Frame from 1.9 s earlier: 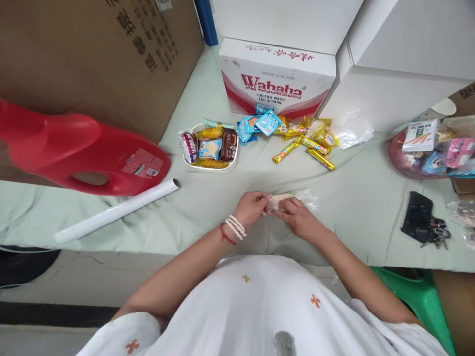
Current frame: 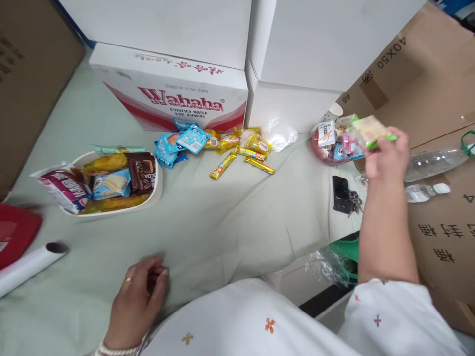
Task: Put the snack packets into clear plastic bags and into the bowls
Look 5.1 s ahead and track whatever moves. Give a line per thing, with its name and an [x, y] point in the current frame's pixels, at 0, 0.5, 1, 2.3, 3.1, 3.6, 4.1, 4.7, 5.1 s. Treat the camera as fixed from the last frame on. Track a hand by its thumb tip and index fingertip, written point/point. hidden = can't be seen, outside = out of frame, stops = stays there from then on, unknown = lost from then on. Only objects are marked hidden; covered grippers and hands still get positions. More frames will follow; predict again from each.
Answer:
green and beige snack packet wrapped in clear plastic: [370, 133] [339, 126] [339, 127] [312, 150] [302, 157] [270, 201] [252, 215] [250, 226] [262, 221]
left hand: [168, 270]/[165, 261] [166, 276]/[170, 266] [166, 275]/[171, 265] [167, 272]/[171, 265] [172, 261]/[176, 253] [270, 223]/[264, 200] [256, 228]/[251, 235] [245, 230]/[234, 235] [261, 235]/[250, 232]
right hand: [377, 141]/[383, 122] [355, 119]/[353, 131] [351, 112]/[352, 129] [323, 157]/[327, 151] [305, 157]/[309, 149] [275, 199]/[275, 189] [258, 220]/[249, 212] [261, 242]/[255, 226] [262, 224]/[262, 211]

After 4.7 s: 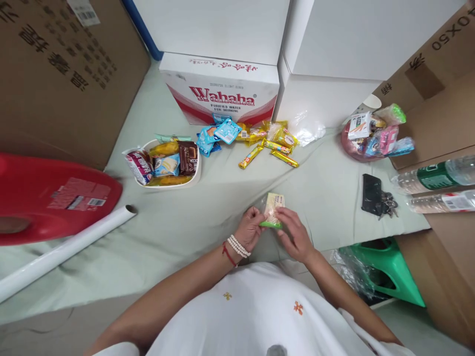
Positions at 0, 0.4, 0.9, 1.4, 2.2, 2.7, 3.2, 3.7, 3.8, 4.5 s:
green and beige snack packet wrapped in clear plastic: [273, 211] [286, 207] [412, 102] [393, 110] [370, 120] [367, 121] [372, 112] stops
red bowl filled with snack packets: [368, 139] [368, 139] [368, 139] [368, 139] [368, 139] [368, 139] [368, 139] [369, 130] [369, 128] [370, 121]
left hand: [268, 214]/[258, 217] [282, 221]/[272, 217] [242, 223]/[240, 222] [240, 224]/[241, 222] [238, 224]/[239, 226] [236, 225]/[238, 228] stops
right hand: [282, 227]/[278, 211] [285, 211]/[284, 199] [411, 111]/[428, 99] unknown

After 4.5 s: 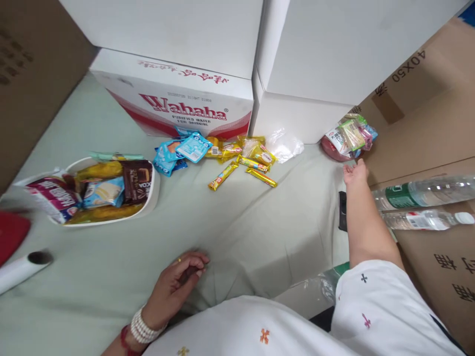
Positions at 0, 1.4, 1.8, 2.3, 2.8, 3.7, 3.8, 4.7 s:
red bowl filled with snack packets: [344, 142] [333, 156] stops
clear plastic bag: hidden [244, 244] [225, 250] [229, 256] [215, 263] [235, 249] [238, 247] [234, 242]
left hand: [201, 270]/[203, 273] [224, 250]/[221, 253] [222, 261]/[219, 260] [228, 263]/[226, 261] [215, 270]/[213, 271] [211, 257]/[211, 260] [212, 265]/[212, 255] [192, 268]/[195, 267]
right hand: [360, 157]/[349, 159] [247, 252]/[250, 255] [229, 259]/[231, 263] [232, 264]/[230, 269] [223, 257]/[227, 256] [255, 247]/[257, 247] [260, 244]/[261, 243] [273, 232]/[276, 232]

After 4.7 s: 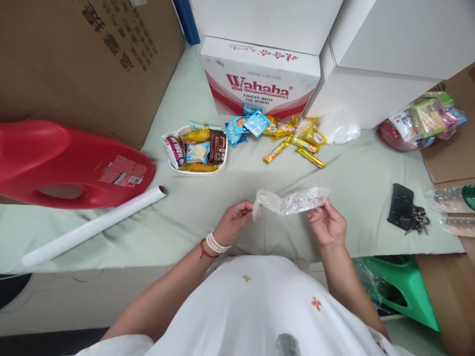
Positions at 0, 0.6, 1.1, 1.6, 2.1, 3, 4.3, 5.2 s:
clear plastic bag: [289, 203] [272, 207] [267, 196] [269, 195] [267, 198] [270, 197] [271, 197] [258, 211]
left hand: [259, 213]/[257, 216] [238, 233]/[232, 240] [249, 223]/[242, 234] [250, 222]/[245, 232] [246, 218]/[242, 228] [252, 209]/[249, 211] [259, 211]/[259, 207] [237, 224]/[231, 198]
right hand: [324, 202]/[326, 203] [319, 184]/[320, 182] [255, 227]/[257, 228] [260, 224]/[265, 230] [263, 223]/[268, 226] [270, 226]/[271, 228] [273, 221]/[272, 221] [269, 213]/[264, 215]

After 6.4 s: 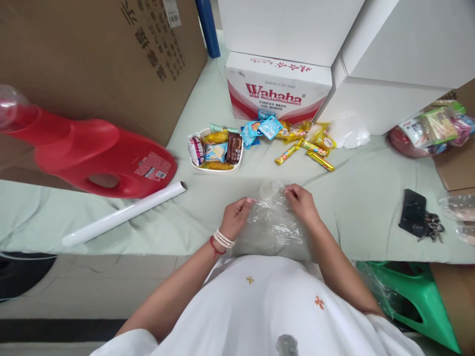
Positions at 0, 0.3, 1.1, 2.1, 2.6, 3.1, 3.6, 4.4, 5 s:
clear plastic bag: [273, 216] [276, 211] [286, 212] [288, 207] [286, 213] stops
bunch of yellow snack sticks: [308, 154] [308, 154] [308, 154] [308, 154] [304, 154] [300, 152] [282, 156] [280, 200] [277, 199]
left hand: [252, 199]/[256, 207] [237, 195]/[241, 195] [263, 179]/[262, 170] [262, 161]/[260, 160] [263, 203]/[268, 188] [264, 202]/[268, 187] [265, 202]/[268, 187] [264, 202]/[265, 184] [263, 201]/[264, 184]
right hand: [286, 191]/[284, 194] [317, 183]/[317, 186] [322, 186]/[320, 189] [327, 190]/[324, 191] [315, 163]/[318, 162] [320, 160]/[319, 158] [292, 151]/[287, 149] [285, 210]/[286, 197] [279, 208]/[278, 191]

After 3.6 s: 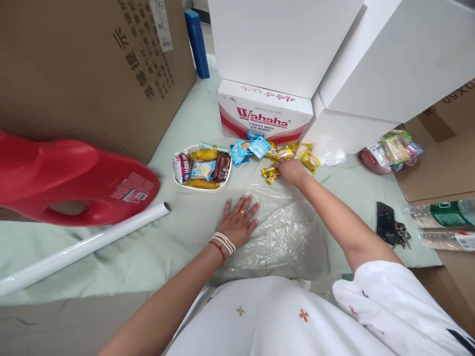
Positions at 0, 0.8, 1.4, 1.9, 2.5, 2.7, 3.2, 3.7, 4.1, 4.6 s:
clear plastic bag: [278, 233] [278, 233] [278, 233] [278, 233] [280, 224] [281, 217] [274, 208] [271, 208] [282, 215] [282, 217]
bunch of yellow snack sticks: [272, 174] [271, 217] [268, 217] [272, 218] [281, 217] stops
left hand: [256, 221]/[259, 205] [255, 220]/[255, 202] [254, 219]/[254, 201] [254, 219]/[254, 201] [239, 243]/[252, 225] [250, 234]/[248, 231] [232, 219]/[235, 211] [274, 226]/[285, 218] [254, 214]/[261, 202] [240, 222]/[250, 214]
right hand: [280, 169]/[276, 167] [276, 227]/[277, 214] [270, 226]/[269, 208] [271, 228]/[269, 208] [298, 252]/[291, 246] [303, 232]/[295, 230] [295, 198]/[286, 189] [284, 206]/[277, 207] [286, 227]/[271, 223] [289, 228]/[275, 223]

